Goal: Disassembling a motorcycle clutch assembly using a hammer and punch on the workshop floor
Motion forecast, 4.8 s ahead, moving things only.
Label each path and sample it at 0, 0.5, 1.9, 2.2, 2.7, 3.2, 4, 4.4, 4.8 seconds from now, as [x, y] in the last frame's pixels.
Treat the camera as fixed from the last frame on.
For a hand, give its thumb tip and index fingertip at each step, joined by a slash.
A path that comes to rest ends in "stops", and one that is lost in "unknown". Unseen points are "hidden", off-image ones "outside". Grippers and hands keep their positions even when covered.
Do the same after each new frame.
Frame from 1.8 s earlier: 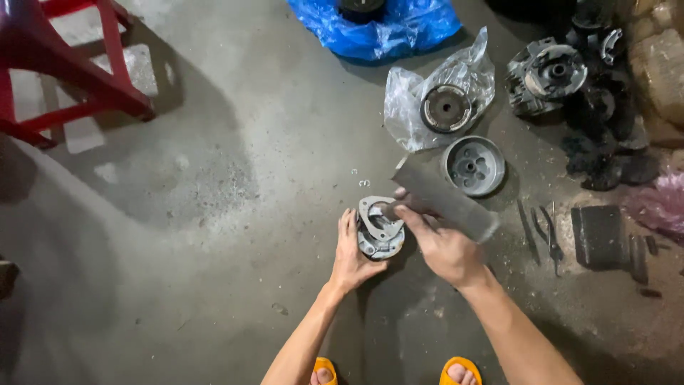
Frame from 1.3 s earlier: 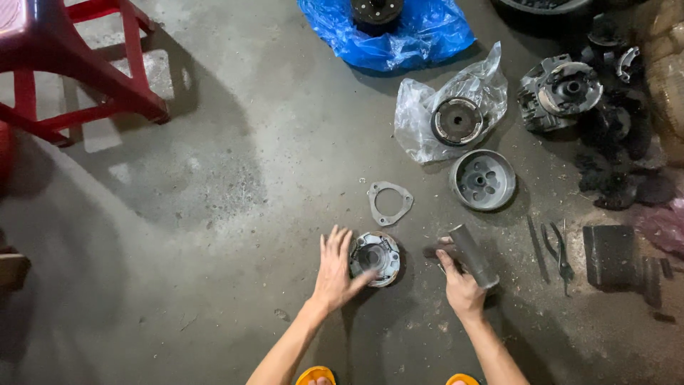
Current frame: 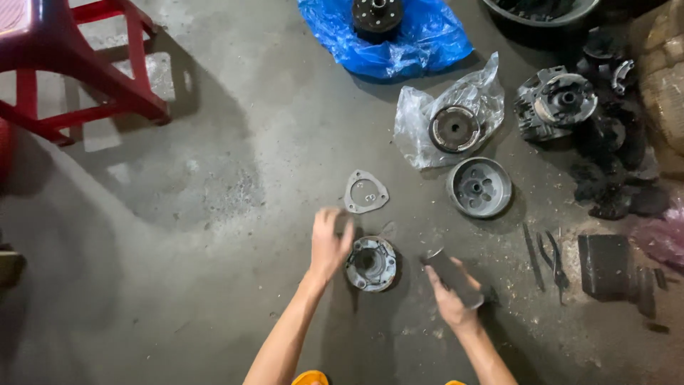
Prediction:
metal hammer: [451, 278] [445, 243] [421, 220] [426, 214] [429, 211] [440, 239] [425, 224] stops
round clutch base plate: [372, 264] [372, 261] [373, 249] [374, 253] [366, 259] [370, 255] [372, 250] [372, 254] [369, 258]
left hand: [353, 230]/[344, 212] [379, 290]/[356, 235] [383, 276]/[354, 221] [381, 276]/[355, 222] [354, 286]/[355, 229] [374, 287]/[349, 229] [385, 278]/[354, 224] [381, 281]/[352, 226] [372, 288]/[358, 231]
right hand: [428, 273]/[436, 262] [419, 239]/[421, 234] [379, 232]/[392, 250] [381, 223]/[378, 204] [388, 208]/[392, 211] [412, 243]/[412, 239] [392, 240]/[385, 228] [389, 237]/[384, 221] [406, 235]/[395, 218]

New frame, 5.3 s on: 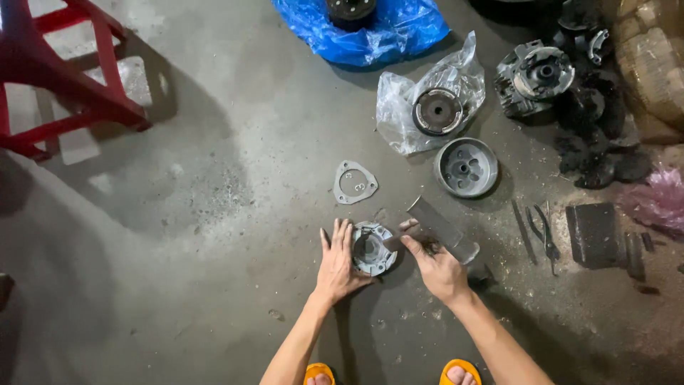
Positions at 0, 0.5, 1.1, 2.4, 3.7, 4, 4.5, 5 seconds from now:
metal hammer: [430, 233] [416, 228] [395, 215] [402, 213] [391, 222] [425, 230] [440, 218] [419, 217]
round clutch base plate: [373, 248] [375, 244] [372, 240] [365, 235] [372, 239] [367, 240] [372, 231] [373, 251]
left hand: [372, 282]/[351, 225] [385, 279]/[352, 221] [383, 267]/[351, 215] [375, 268]/[349, 216] [382, 273]/[352, 212] [375, 271]/[349, 213] [379, 259]/[353, 207] [362, 278]/[368, 221]
right hand: [400, 236]/[396, 231] [383, 239]/[378, 227] [376, 235]/[374, 222] [374, 222]/[377, 221] [365, 230]/[371, 236] [385, 229]/[397, 223] [399, 225]/[407, 202] [387, 213]/[391, 215]

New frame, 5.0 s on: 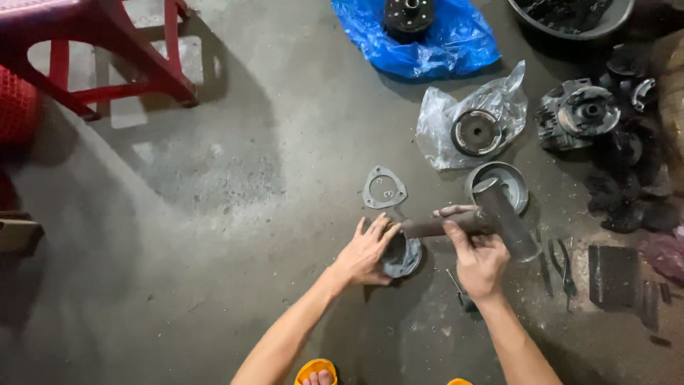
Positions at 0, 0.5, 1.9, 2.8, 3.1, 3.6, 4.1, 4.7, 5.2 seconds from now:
metal hammer: [476, 222] [482, 236] [631, 204] [582, 224] [522, 218] [498, 219] [481, 202] [509, 208] [477, 231]
round clutch base plate: [399, 253] [394, 244] [389, 222] [379, 227] [385, 220] [381, 215] [376, 213] [375, 265] [375, 265]
left hand: [383, 279]/[397, 223] [404, 282]/[379, 222] [405, 252]/[370, 202] [383, 267]/[359, 203] [393, 252]/[366, 196] [393, 240]/[360, 186] [386, 245]/[354, 195] [390, 220]/[348, 164] [320, 274]/[305, 248]
right hand: [442, 214]/[443, 217] [439, 230]/[442, 234] [432, 218]/[443, 189] [448, 200]/[449, 199] [430, 213]/[428, 204] [389, 204]/[394, 202] [406, 209]/[388, 198] [405, 190]/[410, 180] [469, 235]/[475, 218]

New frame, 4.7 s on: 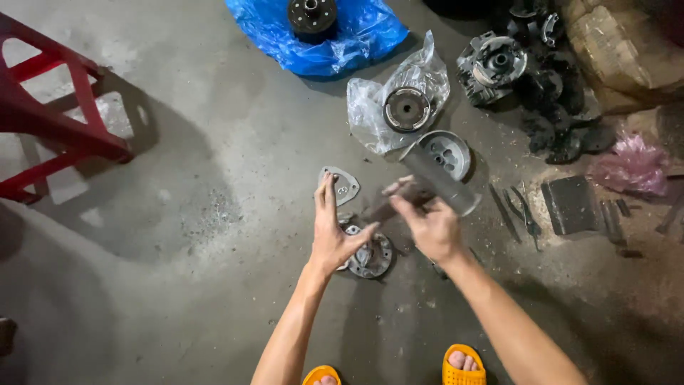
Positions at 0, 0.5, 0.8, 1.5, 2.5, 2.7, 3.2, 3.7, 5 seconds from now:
metal hammer: [419, 192] [457, 227] [468, 315] stops
curved metal clutch shoe: hidden [304, 272] [312, 293] [271, 297] stops
curved metal clutch shoe: [362, 247] [362, 247] [362, 247] [371, 269] [365, 252] [357, 246] [361, 254] [362, 250] [337, 310]
left hand: [376, 225]/[330, 174] [314, 285]/[298, 260] [329, 286]/[321, 263] [333, 260]/[328, 246] [357, 239]/[354, 222] [356, 241]/[355, 223] [361, 244]/[358, 236] [358, 245]/[357, 238] [342, 308]/[338, 306]
right hand: [385, 194]/[389, 184] [460, 235]/[464, 217] [395, 242]/[397, 232] [380, 252]/[387, 257] [375, 249]/[374, 241] [377, 243]/[372, 236] [379, 246]/[378, 243] [376, 250]/[376, 245] [411, 257]/[415, 253]

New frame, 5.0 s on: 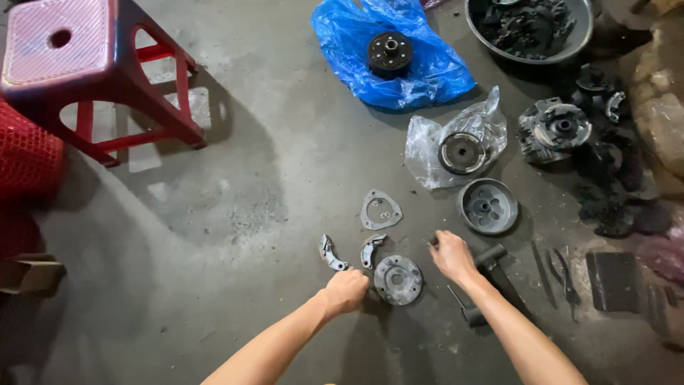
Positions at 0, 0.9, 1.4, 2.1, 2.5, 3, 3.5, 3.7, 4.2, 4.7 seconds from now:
curved metal clutch shoe: [330, 255] [330, 255] [330, 255] [330, 262] [341, 233] [376, 241] [380, 244] [387, 253] [354, 210] [358, 211]
small clutch spring: hidden hidden hidden [414, 249] hidden hidden hidden hidden [421, 223] [421, 223]
left hand: [363, 292]/[359, 290] [382, 246]/[376, 238] [378, 249]/[369, 239] [333, 244]/[313, 238] [346, 242]/[340, 238] [376, 233]/[374, 231] [381, 233]/[374, 248] [367, 226]/[365, 229] [358, 250]/[350, 256] [359, 253]/[354, 256]
right hand: [433, 249]/[436, 245] [391, 241]/[389, 236] [385, 247]/[385, 247] [411, 253]/[419, 259] [380, 247]/[375, 238] [389, 235]/[388, 229] [392, 237]/[392, 237] [407, 233]/[408, 233] [429, 228]/[422, 218] [370, 208]/[369, 200]

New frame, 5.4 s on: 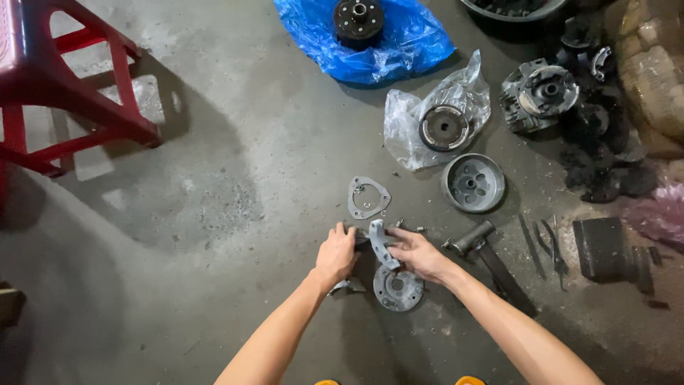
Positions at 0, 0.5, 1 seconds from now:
curved metal clutch shoe: [382, 244] [375, 229] hidden
curved metal clutch shoe: [359, 238] [347, 235] [324, 239]
left hand: [353, 246]/[351, 230] [339, 230]/[344, 230] [339, 251]/[329, 249]
right hand: [389, 252]/[382, 228] [383, 240]/[380, 215] [360, 283]/[360, 266]

